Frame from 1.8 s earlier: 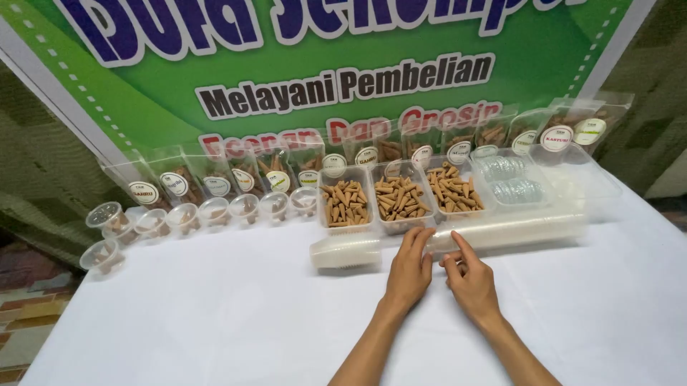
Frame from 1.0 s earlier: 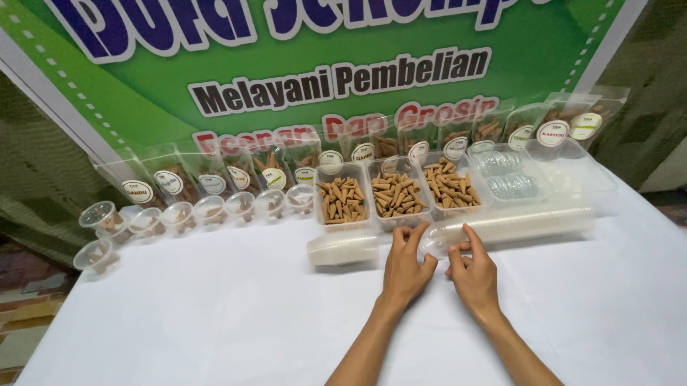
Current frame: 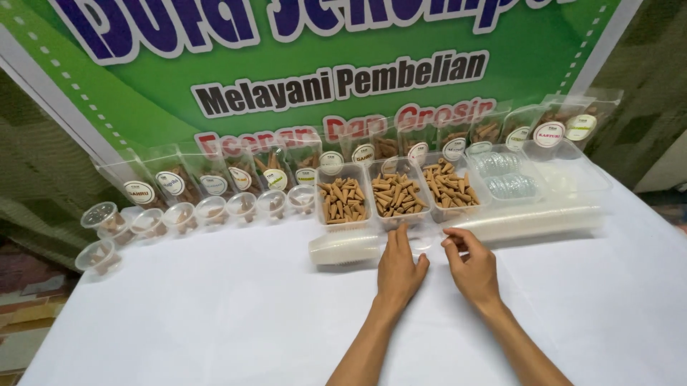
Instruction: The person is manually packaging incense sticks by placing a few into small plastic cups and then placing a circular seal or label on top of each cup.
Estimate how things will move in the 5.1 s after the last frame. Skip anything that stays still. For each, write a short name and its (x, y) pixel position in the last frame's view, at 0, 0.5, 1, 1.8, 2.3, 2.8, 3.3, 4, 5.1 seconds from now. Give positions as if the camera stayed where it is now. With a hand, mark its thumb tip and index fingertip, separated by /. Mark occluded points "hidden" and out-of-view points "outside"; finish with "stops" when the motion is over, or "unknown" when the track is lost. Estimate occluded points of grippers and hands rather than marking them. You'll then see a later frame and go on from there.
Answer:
brown incense cone: hidden hidden hidden (410, 209) (412, 240) (411, 243) (413, 243) hidden hidden
right hand: (446, 242)/(444, 234) (390, 205)/(395, 210) (383, 210)/(395, 223) (425, 230)/(410, 212) (420, 238)/(416, 236) (419, 240)/(414, 234) (427, 214)/(420, 211) (393, 204)/(399, 208) (394, 203)/(400, 200)

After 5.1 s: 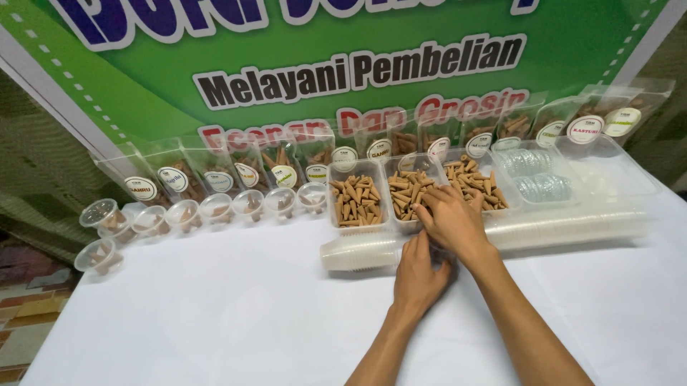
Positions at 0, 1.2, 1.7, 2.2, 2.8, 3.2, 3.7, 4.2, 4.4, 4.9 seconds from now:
right hand: (415, 205)/(421, 201) (444, 234)/(438, 229) (445, 235)/(439, 232) (454, 211)/(451, 205) (415, 211)/(418, 202) (419, 207)/(421, 198) (453, 232)/(448, 229) (452, 236)/(449, 236) (452, 236)/(449, 237) (440, 219)/(441, 216)

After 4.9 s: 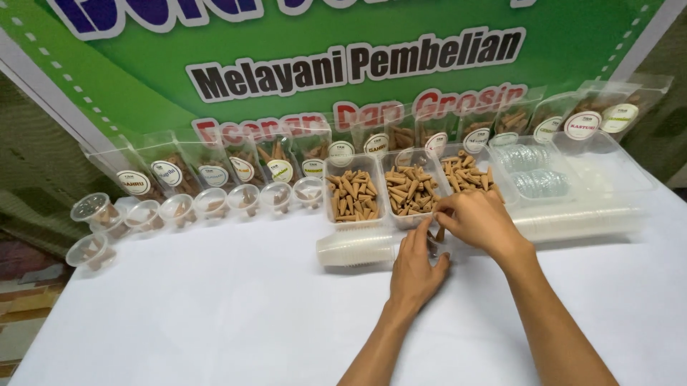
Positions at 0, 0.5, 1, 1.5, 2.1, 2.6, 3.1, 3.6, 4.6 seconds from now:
small clear plastic cup: (438, 247) (438, 250) (438, 251) (436, 249) (438, 249) (437, 244) (460, 242) (472, 250) (471, 251)
brown incense cone: (440, 235) hidden hidden hidden hidden hidden (462, 237) (473, 249) (473, 250)
brown incense cone: hidden hidden hidden hidden hidden (439, 228) (450, 238) (460, 247) (460, 248)
left hand: (445, 257)/(429, 218) (442, 259)/(427, 221) (442, 258)/(427, 221) (443, 259)/(427, 222) (446, 259)/(430, 219) (446, 257)/(431, 218) (464, 263)/(449, 221) (472, 270)/(462, 231) (472, 271)/(462, 232)
right hand: (436, 215)/(438, 211) (414, 196)/(419, 199) (414, 197)/(419, 204) (419, 203)/(422, 195) (446, 238)/(436, 223) (448, 239)/(441, 235) (485, 216)/(476, 209) (531, 185)/(521, 181) (525, 186)/(520, 185)

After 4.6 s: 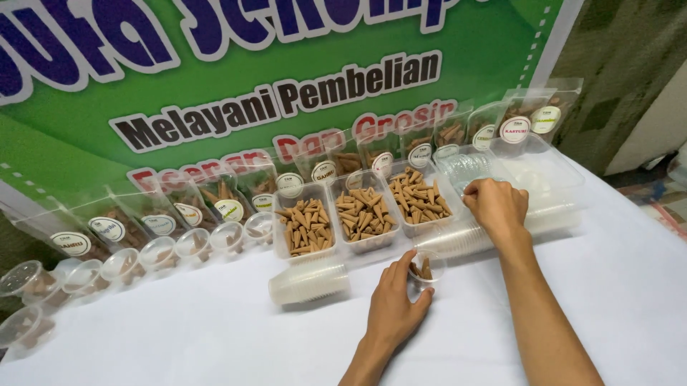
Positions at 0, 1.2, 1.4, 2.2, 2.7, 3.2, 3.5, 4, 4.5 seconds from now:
small clear plastic cup: (425, 270) (404, 266) (390, 265) stops
brown incense cone: (426, 269) (405, 262) (391, 263) (393, 270) stops
brown incense cone: (414, 268) (396, 264) (383, 265) stops
clear round lid seal: hidden (451, 181) (416, 219) (406, 296) (405, 295) (415, 308) (414, 308) (416, 301) (416, 301)
left hand: (428, 291)/(415, 252) (411, 283)/(395, 248) (399, 284)/(377, 248) (402, 282)/(391, 264) (392, 279)/(393, 270) (401, 279)/(403, 279) (405, 282)/(406, 281) (406, 281)/(405, 280) (411, 284)/(406, 281)
right hand: (471, 197)/(467, 196) (474, 187)/(463, 176) (431, 223)/(423, 211) (421, 275)/(411, 268) (412, 284)/(407, 271) (414, 279)/(414, 274) (407, 281)/(402, 274) (413, 277)/(410, 268) (417, 278)/(408, 269)

